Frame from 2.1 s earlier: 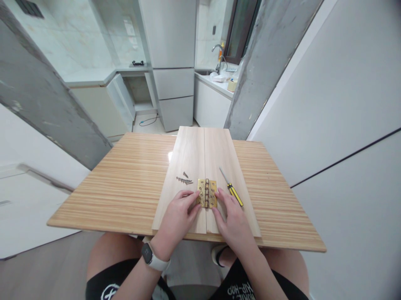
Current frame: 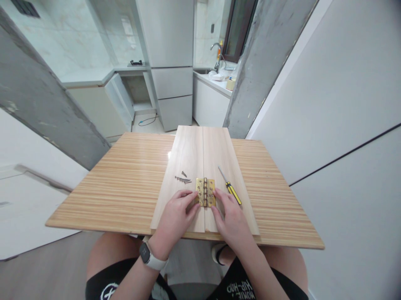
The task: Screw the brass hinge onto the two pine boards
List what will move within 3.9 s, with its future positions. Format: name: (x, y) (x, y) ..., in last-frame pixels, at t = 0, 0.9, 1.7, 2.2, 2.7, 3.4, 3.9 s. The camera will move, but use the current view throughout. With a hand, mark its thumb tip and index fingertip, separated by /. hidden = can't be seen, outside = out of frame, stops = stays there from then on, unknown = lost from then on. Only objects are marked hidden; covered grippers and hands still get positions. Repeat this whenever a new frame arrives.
left hand: (197, 204)/(200, 192) (197, 204)/(200, 194) (197, 204)/(200, 194) (197, 205)/(201, 194) (186, 185)/(189, 183) (187, 181)/(189, 181) (186, 180)/(188, 182)
right hand: (216, 205)/(213, 190) (217, 205)/(213, 191) (216, 205)/(213, 191) (216, 205)/(213, 191) (220, 206)/(218, 196) (235, 201)/(234, 197) (232, 200)/(234, 195)

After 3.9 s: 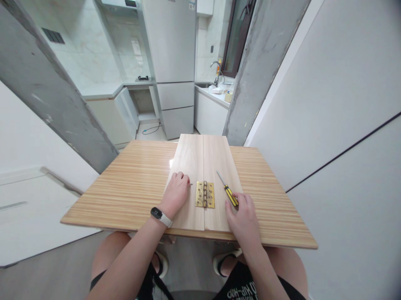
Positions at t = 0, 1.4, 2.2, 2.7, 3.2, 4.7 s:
yellow and black screwdriver: (226, 187) (226, 188) (233, 180) (222, 169) hidden (202, 169)
left hand: (188, 183)/(189, 185) (201, 182)/(203, 186) stops
right hand: (229, 201)/(231, 197) (231, 202)/(231, 197) (240, 185)/(245, 179) (235, 150)/(227, 155) unknown

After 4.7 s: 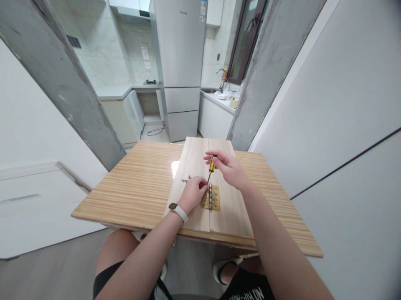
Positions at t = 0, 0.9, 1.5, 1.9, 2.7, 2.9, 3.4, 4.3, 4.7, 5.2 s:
right hand: (212, 158)/(206, 154) (220, 155)/(212, 156) (213, 157)/(210, 157) (217, 153)/(211, 157) (215, 155)/(211, 159) (215, 155)/(212, 158) (216, 154)/(210, 160) (215, 155)/(211, 159) (219, 154)/(210, 158) (214, 156)/(211, 159)

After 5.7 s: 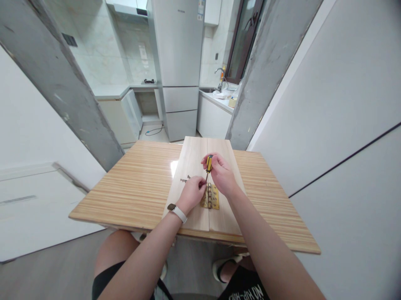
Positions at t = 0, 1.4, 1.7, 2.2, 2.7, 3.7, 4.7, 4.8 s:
left hand: (204, 186)/(206, 187) (204, 185)/(207, 184) (206, 177)/(207, 172) (211, 172)/(212, 170) stops
right hand: (213, 155)/(206, 160) (208, 164)/(205, 157) (208, 164)/(207, 159) (206, 164)/(213, 165) (209, 164)/(209, 153) (209, 165)/(206, 158) (205, 164)/(211, 160) (206, 164)/(213, 158)

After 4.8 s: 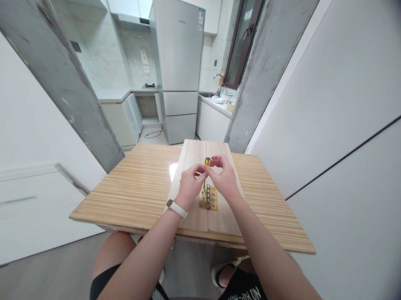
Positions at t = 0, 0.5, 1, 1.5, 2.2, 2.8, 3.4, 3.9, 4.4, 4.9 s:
right hand: (205, 166)/(211, 160) (208, 166)/(206, 155) (208, 167)/(203, 161) (205, 167)/(205, 162) (207, 167)/(203, 160) (204, 167)/(205, 165) (206, 167)/(202, 156) (207, 167)/(204, 161) (204, 168)/(206, 167) (204, 169)/(203, 158)

